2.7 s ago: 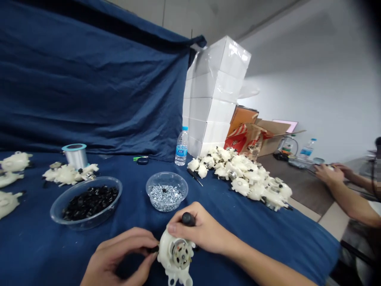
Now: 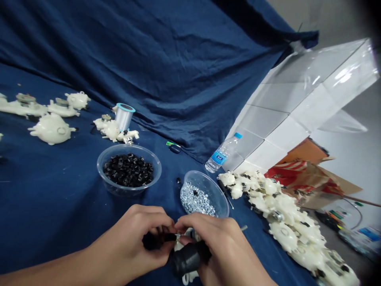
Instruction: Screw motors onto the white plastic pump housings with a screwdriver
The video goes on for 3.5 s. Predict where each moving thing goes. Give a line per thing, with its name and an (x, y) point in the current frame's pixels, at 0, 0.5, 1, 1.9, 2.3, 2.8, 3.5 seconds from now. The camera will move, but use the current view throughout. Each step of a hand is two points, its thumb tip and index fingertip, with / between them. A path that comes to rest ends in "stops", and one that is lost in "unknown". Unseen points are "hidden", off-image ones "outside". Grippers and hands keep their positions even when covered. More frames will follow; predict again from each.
black-handled screwdriver: (199, 253) (198, 255) (196, 257) (200, 234) (209, 221) (225, 217) (226, 210)
white plastic pump housing: (188, 256) (181, 244) (181, 241) (184, 256) (183, 248) (185, 247) (185, 245)
left hand: (172, 240)/(176, 247) (167, 246)/(169, 254) (167, 245)/(172, 253) (169, 238)/(175, 238) (170, 239)/(174, 239) stops

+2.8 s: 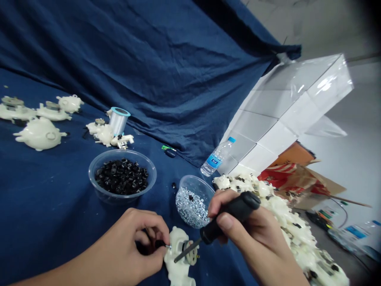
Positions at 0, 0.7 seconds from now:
black-handled screwdriver: (219, 226) (219, 218)

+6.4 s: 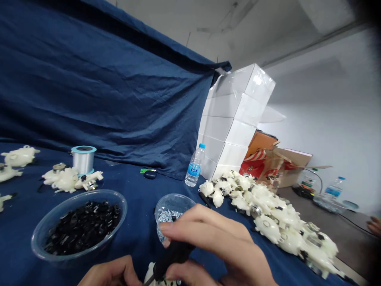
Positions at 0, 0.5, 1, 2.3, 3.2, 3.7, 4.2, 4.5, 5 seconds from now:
black-handled screwdriver: (170, 258) (167, 256) (171, 263) (174, 252) (166, 251) (168, 259) (168, 262) (170, 260) (174, 264)
right hand: (172, 273)/(156, 231) (172, 272)/(153, 223) (177, 262)/(160, 232) (167, 264)/(164, 217) (171, 267)/(159, 208) (184, 251)/(160, 215) (182, 257)/(165, 222) (175, 268)/(158, 229) outside/(165, 230)

